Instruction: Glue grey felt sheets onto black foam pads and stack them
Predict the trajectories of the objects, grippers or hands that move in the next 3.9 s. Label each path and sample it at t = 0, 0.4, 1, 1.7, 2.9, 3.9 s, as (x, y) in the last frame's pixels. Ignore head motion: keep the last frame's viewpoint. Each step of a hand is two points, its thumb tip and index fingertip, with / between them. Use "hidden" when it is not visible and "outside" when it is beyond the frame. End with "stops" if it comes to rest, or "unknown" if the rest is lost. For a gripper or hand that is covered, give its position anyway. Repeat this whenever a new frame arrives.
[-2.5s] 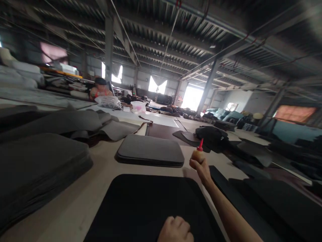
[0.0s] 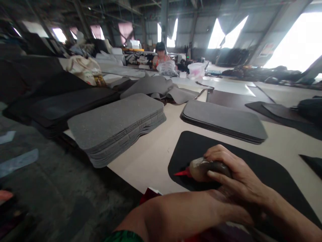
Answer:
glue squeeze bottle with red nozzle: (206, 170) (205, 153) (206, 130) (290, 153) outside (251, 198)
right hand: (210, 172)/(207, 165) (207, 155)/(204, 151) (206, 129)/(208, 127) (291, 148)/(295, 147) outside (258, 198)/(259, 192)

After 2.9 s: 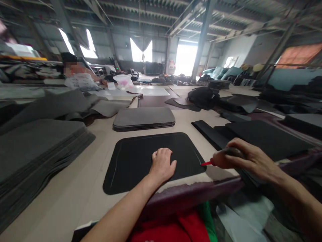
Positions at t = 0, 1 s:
glue squeeze bottle with red nozzle: (226, 159) (154, 167)
left hand: (174, 161)/(173, 154) (99, 174)/(110, 170)
right hand: (225, 155)/(227, 151) (155, 164)/(157, 160)

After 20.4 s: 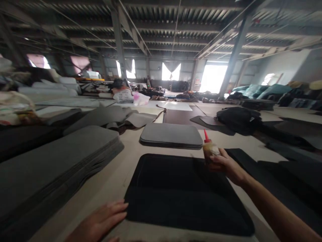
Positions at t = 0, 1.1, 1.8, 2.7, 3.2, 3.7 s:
glue squeeze bottle with red nozzle: hidden (185, 187) (159, 197) (152, 194) (146, 193) (151, 190)

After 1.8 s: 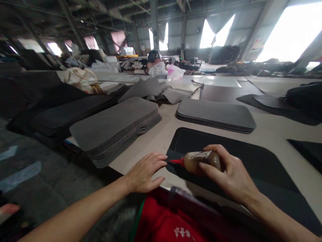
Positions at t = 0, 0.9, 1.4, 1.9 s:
glue squeeze bottle with red nozzle: (201, 162) (194, 158) (189, 155) (194, 154)
right hand: (202, 163)/(203, 154) (196, 157)/(197, 152) (193, 155)/(193, 151) (197, 152)/(198, 149)

